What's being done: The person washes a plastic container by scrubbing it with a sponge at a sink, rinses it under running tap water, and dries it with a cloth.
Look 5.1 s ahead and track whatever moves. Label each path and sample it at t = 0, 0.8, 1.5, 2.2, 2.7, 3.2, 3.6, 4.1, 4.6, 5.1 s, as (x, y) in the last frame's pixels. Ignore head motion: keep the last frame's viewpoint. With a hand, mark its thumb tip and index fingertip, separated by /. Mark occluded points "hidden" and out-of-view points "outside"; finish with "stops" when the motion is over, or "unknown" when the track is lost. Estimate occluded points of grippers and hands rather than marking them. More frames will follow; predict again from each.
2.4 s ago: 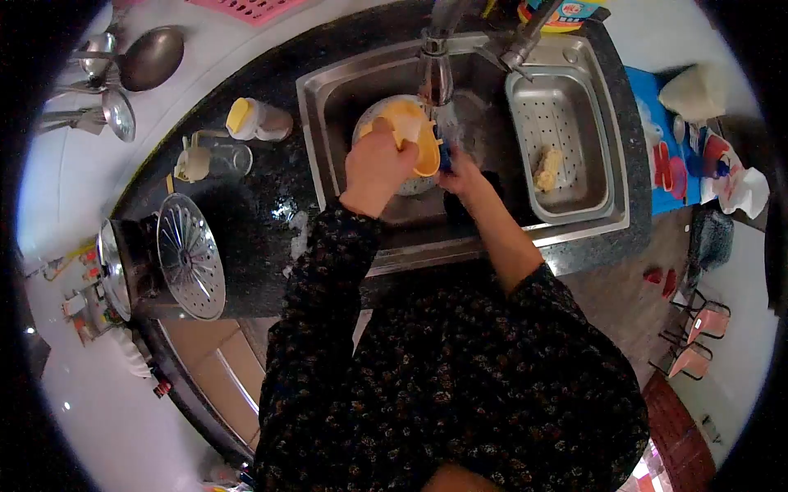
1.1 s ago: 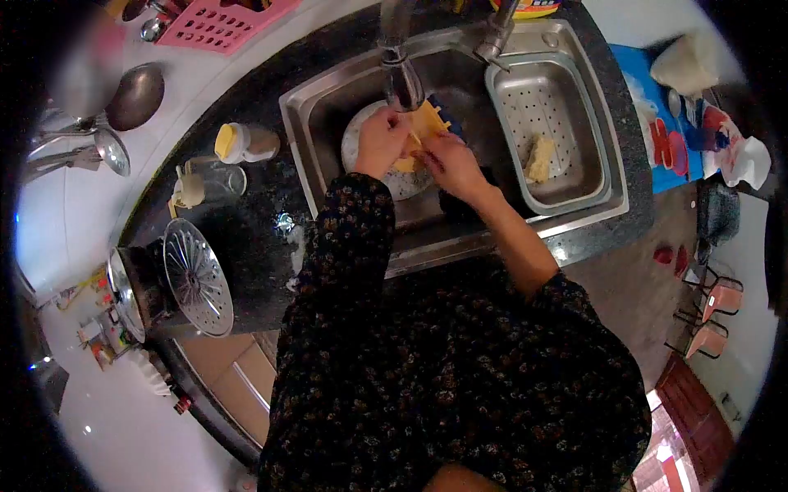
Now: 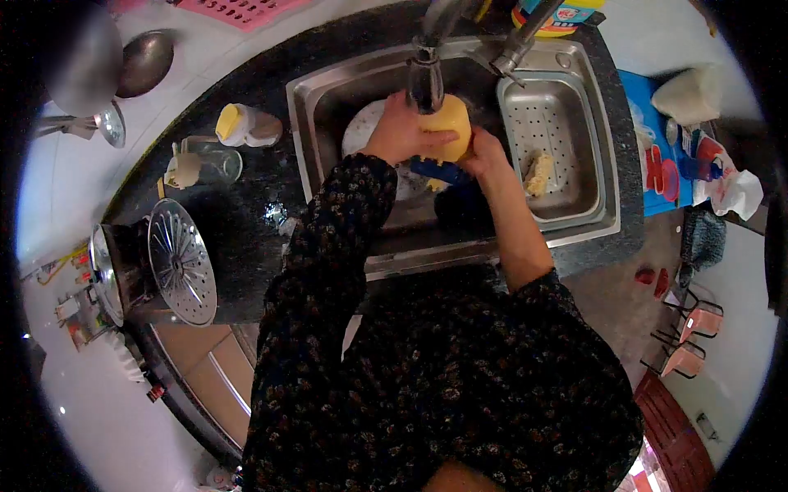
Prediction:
yellow plastic container with hinged blue lid: (445, 139) (406, 134) (430, 139) (446, 135) (451, 137) (446, 137) (415, 165) (395, 147) (388, 152) (403, 148)
left hand: (447, 141)/(434, 100) (384, 130)/(404, 130) (402, 138)/(427, 138) (405, 116)/(441, 126) (429, 126)/(445, 127) (423, 121)/(436, 122) (417, 118)/(414, 159) (374, 154)/(356, 131) (375, 162)/(349, 142) (404, 153)/(380, 135)
right hand: (465, 118)/(449, 118) (414, 170)/(405, 158) (477, 132)/(477, 127) (494, 145)/(507, 135) (496, 148)/(510, 140) (485, 148)/(494, 147) (455, 172)/(438, 178) (437, 132)/(445, 118) (442, 116)/(437, 108) (421, 147)/(427, 133)

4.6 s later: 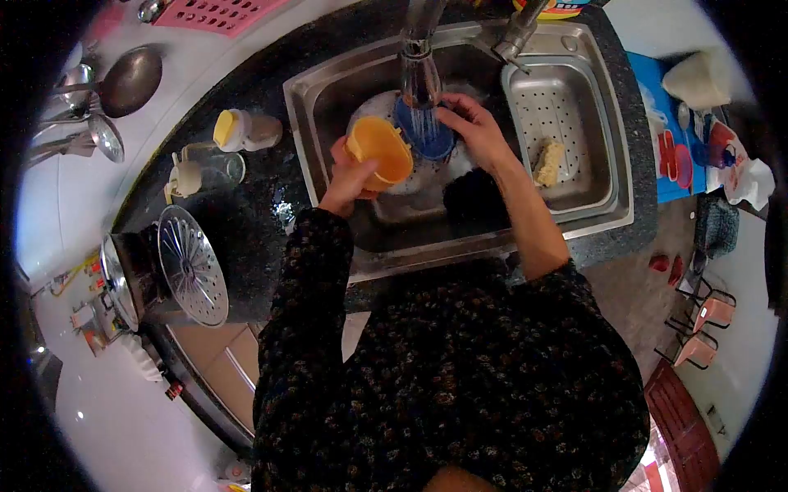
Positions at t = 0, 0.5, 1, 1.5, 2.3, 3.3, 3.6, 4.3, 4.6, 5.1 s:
yellow plastic container with hinged blue lid: (390, 148) (405, 143) (417, 132) (418, 139) (421, 144) (427, 153) (393, 172) (389, 168) (382, 175) (401, 168)
left hand: (377, 158)/(350, 138) (407, 148)/(382, 130) (406, 139)/(379, 124) (404, 136)/(391, 125) (406, 133)/(390, 123) (413, 142)/(416, 148) (375, 165)/(363, 166) (377, 156)/(360, 151) (360, 154)/(373, 169) (381, 147)/(394, 164)
right hand: (443, 108)/(438, 100) (423, 142)/(429, 126) (433, 141)/(441, 91) (436, 153)/(435, 100) (443, 156)/(437, 103) (463, 137)/(474, 122) (440, 153)/(444, 132) (435, 144)/(430, 141) (422, 147)/(415, 137) (449, 127)/(448, 114)

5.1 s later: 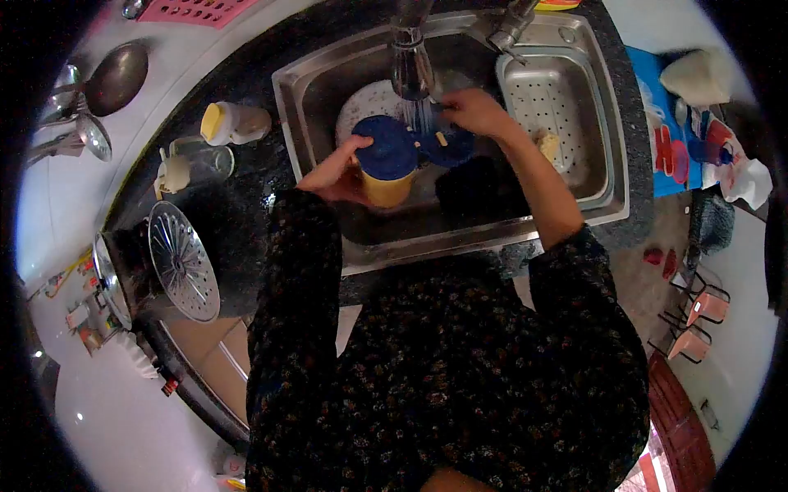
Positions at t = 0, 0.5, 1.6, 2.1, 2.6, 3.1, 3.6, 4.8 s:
yellow plastic container with hinged blue lid: (393, 159) (437, 130) (408, 137) (410, 133) (414, 149) (435, 163) (434, 173) (419, 147)
left hand: (372, 138)/(386, 154) (406, 103)/(421, 100) (397, 110)/(366, 110) (394, 128)/(362, 109) (392, 133)/(390, 129) (422, 136)/(439, 144) (425, 134)/(436, 139) (390, 88)/(404, 105)
right hand: (442, 117)/(442, 104) (493, 98)/(490, 78) (432, 111)/(427, 102) (427, 101)/(420, 92) (408, 137)/(411, 107) (401, 112)/(414, 101) (418, 93)/(423, 90) (416, 90)/(433, 80)

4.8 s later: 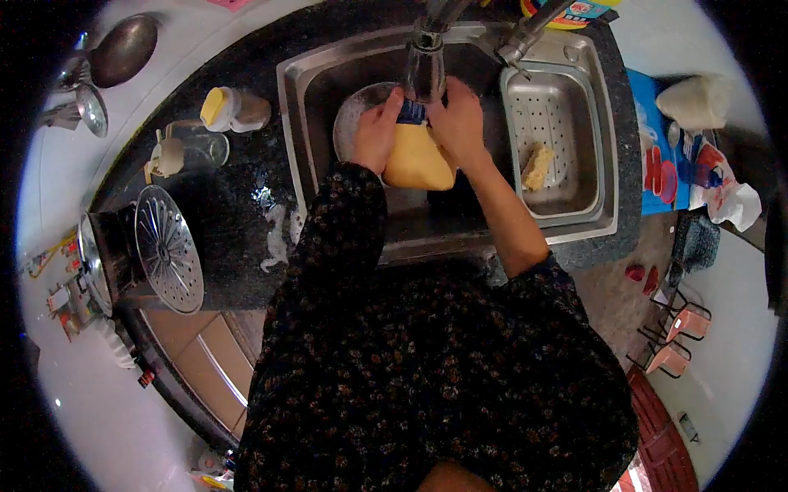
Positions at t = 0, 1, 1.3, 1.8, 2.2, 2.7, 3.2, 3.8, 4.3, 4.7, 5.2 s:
yellow plastic container with hinged blue lid: (419, 150) (434, 129) (434, 125) (430, 125) (427, 134) (430, 141) (432, 139) (427, 147) (431, 144) (434, 141) (432, 135)
left hand: (396, 89)/(407, 108) (394, 90)/(394, 100) (415, 106)/(414, 104) (388, 113)/(421, 117) (394, 110)/(421, 113) (407, 116)/(418, 116) (412, 120)/(401, 104) (431, 157)/(395, 105) (421, 141)/(413, 117) (400, 134)/(412, 123) (397, 118)/(406, 105)
right hand: (422, 93)/(438, 85) (466, 104)/(451, 110) (475, 107)/(460, 106) (419, 143)/(463, 111) (418, 164)/(456, 121) (475, 115)/(467, 107) (473, 112)/(457, 116) (439, 143)/(447, 88) (446, 97)/(457, 89) (466, 86)/(477, 88) (465, 113)/(457, 107)

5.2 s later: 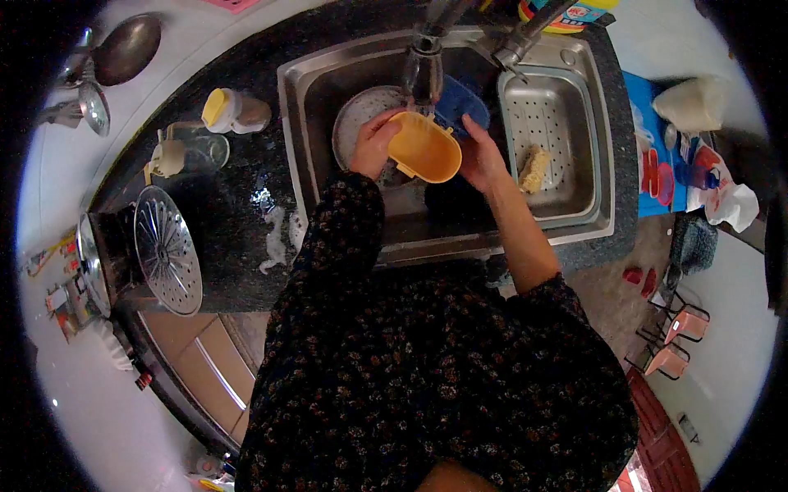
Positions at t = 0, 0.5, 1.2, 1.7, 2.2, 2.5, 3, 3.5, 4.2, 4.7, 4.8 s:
yellow plastic container with hinged blue lid: (431, 139) (429, 129) (430, 135) (439, 131) (430, 144) (424, 135) (398, 138) (389, 149) (398, 151) (401, 147) (402, 145)
left hand: (397, 122)/(405, 109) (411, 138)/(406, 125) (419, 150)/(413, 127) (418, 138)/(419, 123) (407, 129)/(414, 121) (405, 138)/(408, 131) (378, 156)/(372, 150) (366, 162)/(369, 143) (369, 149)/(356, 147) (375, 140)/(356, 132) (379, 137)/(356, 126)
right hand: (464, 117)/(455, 111) (476, 116)/(473, 106) (469, 123)/(469, 117) (466, 138)/(489, 121) (466, 208)/(467, 179) (464, 188)/(469, 159) (452, 126)/(448, 112) (444, 132)/(443, 112) (448, 105)/(451, 100) (453, 122)/(446, 104) (443, 131)/(438, 105)

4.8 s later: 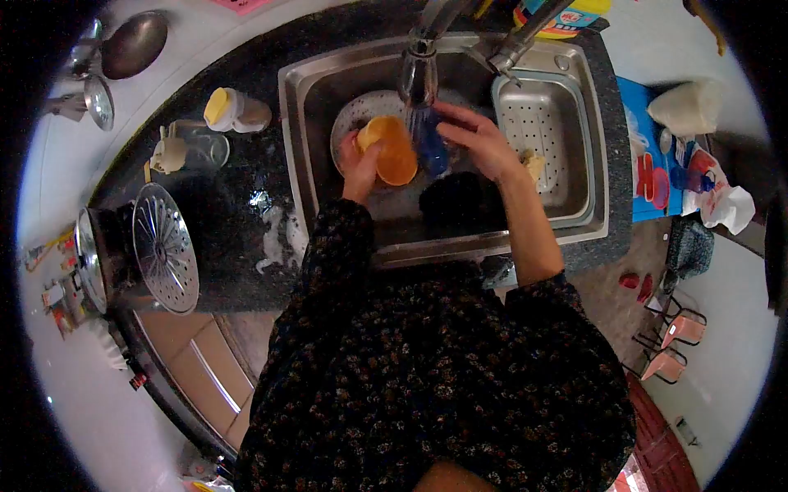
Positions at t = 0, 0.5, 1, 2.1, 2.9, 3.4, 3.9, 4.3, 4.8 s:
yellow plastic container with hinged blue lid: (399, 148) (400, 132) (407, 141) (369, 147) (389, 156) (433, 133) (422, 137) (411, 136) (393, 140)
left hand: (376, 140)/(354, 129) (383, 127)/(361, 117) (389, 125)/(374, 121) (340, 155)/(318, 138) (369, 160)/(349, 154) (409, 122)/(395, 112) (384, 118)/(410, 122) (362, 124)/(381, 115) (378, 129)/(361, 120)
right hand: (438, 132)/(433, 109) (406, 166)/(429, 104) (419, 172)/(436, 104) (431, 121)/(421, 113) (444, 104)/(452, 103) (510, 108)/(502, 106) (468, 123)/(472, 99) (452, 132)/(444, 128) (445, 124)/(448, 113)

